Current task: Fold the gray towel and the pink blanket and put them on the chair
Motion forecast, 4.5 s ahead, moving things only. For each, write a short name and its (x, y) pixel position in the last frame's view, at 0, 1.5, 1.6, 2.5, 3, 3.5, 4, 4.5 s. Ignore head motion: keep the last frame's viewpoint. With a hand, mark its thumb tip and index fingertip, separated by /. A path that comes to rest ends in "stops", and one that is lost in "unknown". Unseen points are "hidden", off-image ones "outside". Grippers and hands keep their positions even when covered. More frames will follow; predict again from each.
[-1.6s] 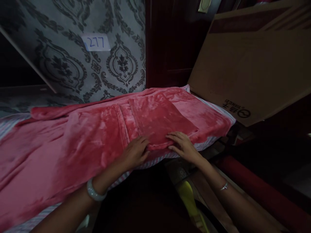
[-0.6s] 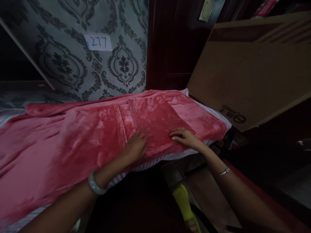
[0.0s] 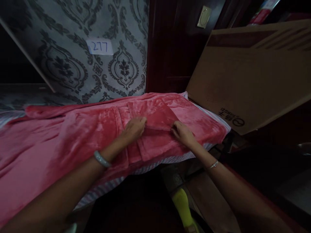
left hand: (142, 126)/(145, 126) (145, 149)/(144, 153) (144, 147)/(142, 152) (139, 131)/(139, 132) (143, 117)/(140, 122) (144, 126)/(142, 125) (143, 144)/(146, 146) (142, 144)/(144, 147)
right hand: (172, 130)/(170, 130) (178, 140)/(175, 140) (179, 139)/(175, 140) (152, 150)/(148, 142) (152, 149)/(147, 142) (152, 149)/(147, 142) (153, 149)/(149, 145) (176, 138)/(172, 132)

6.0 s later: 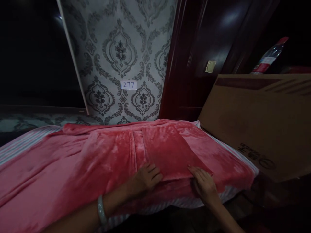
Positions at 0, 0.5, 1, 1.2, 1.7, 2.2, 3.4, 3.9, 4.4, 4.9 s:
small pink fleece blanket: (140, 157) (140, 159) (140, 159) (140, 159) (140, 159) (140, 159) hidden (114, 173) (83, 177) (95, 171)
left hand: (158, 180)/(160, 180) (162, 167)/(165, 163) (165, 186)/(164, 164) (166, 186)/(165, 165) (138, 138)/(135, 133) (139, 139)/(136, 133) (162, 185)/(167, 167) (122, 151)/(129, 146) unknown
right hand: (194, 177)/(185, 168) (181, 164)/(176, 153) (168, 172)/(167, 159) (165, 163)/(164, 150) (160, 173)/(158, 160) (156, 178)/(151, 164) unknown

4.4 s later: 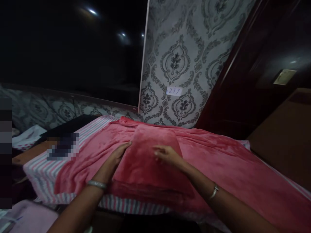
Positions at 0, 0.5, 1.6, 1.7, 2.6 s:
small pink fleece blanket: (152, 159) (156, 157) (168, 159) (176, 159) (179, 162)
right hand: (154, 153)/(151, 148) (179, 160)/(176, 157) (201, 160)/(197, 158) (211, 149)/(213, 151) (208, 166)/(206, 158)

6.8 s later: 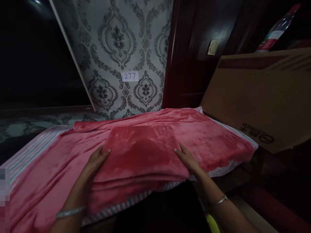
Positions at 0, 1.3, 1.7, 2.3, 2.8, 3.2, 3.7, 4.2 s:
small pink fleece blanket: (141, 153) (132, 157) stops
left hand: (110, 147)/(107, 144) (135, 156)/(131, 141) (147, 165)/(145, 150) (120, 127)/(118, 122) (116, 136)/(115, 134) (113, 137)/(113, 135) (112, 135)/(111, 134) (130, 144)/(128, 137)

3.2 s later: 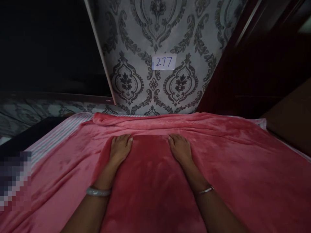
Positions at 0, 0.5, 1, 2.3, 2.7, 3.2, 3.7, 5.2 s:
left hand: (130, 139)/(131, 135) (129, 137)/(129, 134) (148, 154)/(148, 143) (148, 204)/(149, 181) (145, 207)/(148, 183) (144, 231)/(155, 212) (107, 210)/(110, 182) (127, 143)/(125, 138)
right hand: (170, 138)/(168, 136) (171, 138)/(170, 134) (156, 150)/(154, 140) (157, 198)/(154, 178) (159, 204)/(154, 182) (163, 225)/(155, 204) (199, 208)/(191, 182) (166, 142)/(168, 138)

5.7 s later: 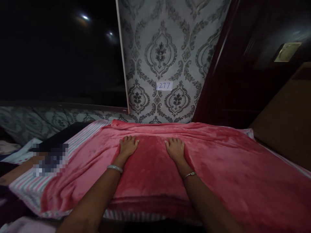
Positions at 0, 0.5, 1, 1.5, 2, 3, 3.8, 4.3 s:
small pink fleece blanket: (152, 167) (152, 167) (152, 167) (152, 167) (152, 167) (152, 167) (154, 170) (157, 142)
left hand: (137, 141)/(135, 138) (153, 150)/(153, 142) (153, 151)/(154, 144) (153, 176)/(154, 161) (154, 176)/(154, 163) (128, 186)/(130, 169) (107, 192)/(116, 178) (104, 112)/(106, 104)
right hand: (167, 142)/(168, 140) (157, 147)/(156, 141) (157, 148)/(156, 142) (156, 176)/(156, 162) (156, 177)/(155, 164) (182, 199)/(179, 179) (203, 196)/(191, 178) (221, 117)/(220, 102)

